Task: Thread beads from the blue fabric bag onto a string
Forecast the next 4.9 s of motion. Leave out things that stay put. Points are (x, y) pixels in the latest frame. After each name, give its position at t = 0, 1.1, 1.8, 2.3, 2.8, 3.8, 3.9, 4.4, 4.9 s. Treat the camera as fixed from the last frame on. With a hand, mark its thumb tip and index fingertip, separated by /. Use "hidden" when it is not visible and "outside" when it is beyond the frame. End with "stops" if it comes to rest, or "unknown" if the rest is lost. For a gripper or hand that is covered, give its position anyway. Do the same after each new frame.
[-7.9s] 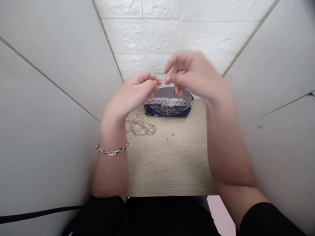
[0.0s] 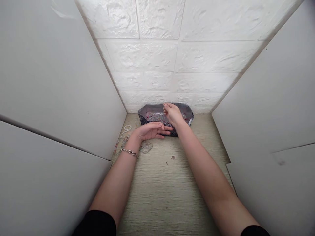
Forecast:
left hand: (163, 126)/(161, 130) (158, 120)/(158, 122) (161, 120)/(160, 123) (161, 120)/(161, 122) (161, 121)/(161, 122) (163, 119)/(163, 122) stops
right hand: (165, 105)/(163, 106) (166, 115)/(165, 119) (165, 116)/(165, 116) (164, 116)/(164, 116) (166, 117)/(166, 117) (168, 112)/(163, 114) stops

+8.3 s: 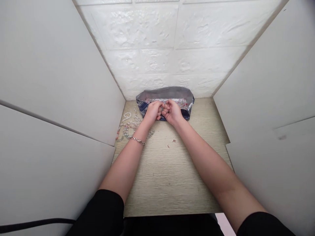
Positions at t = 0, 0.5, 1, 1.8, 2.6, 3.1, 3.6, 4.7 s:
right hand: (168, 100)/(168, 103) (170, 100)/(168, 102) (168, 102)/(169, 102) (167, 99)/(167, 105) (168, 96)/(162, 99) stops

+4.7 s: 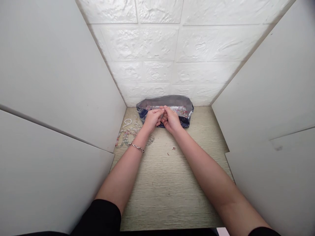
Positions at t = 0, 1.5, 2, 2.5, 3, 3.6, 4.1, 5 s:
right hand: (164, 106)/(161, 108) (166, 111)/(164, 106) (166, 110)/(168, 109) (171, 106)/(169, 109) (170, 104)/(167, 107) (169, 104)/(167, 106) (168, 105)/(167, 106) (166, 106)/(165, 107)

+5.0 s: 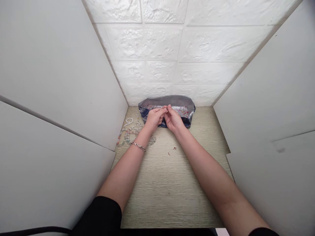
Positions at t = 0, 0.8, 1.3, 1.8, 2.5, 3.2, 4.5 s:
right hand: (168, 105)/(166, 107) (167, 104)/(165, 110) (171, 104)/(167, 108) (168, 113)/(171, 106) (168, 112)/(171, 105) (166, 112)/(167, 105) (169, 110)/(169, 106)

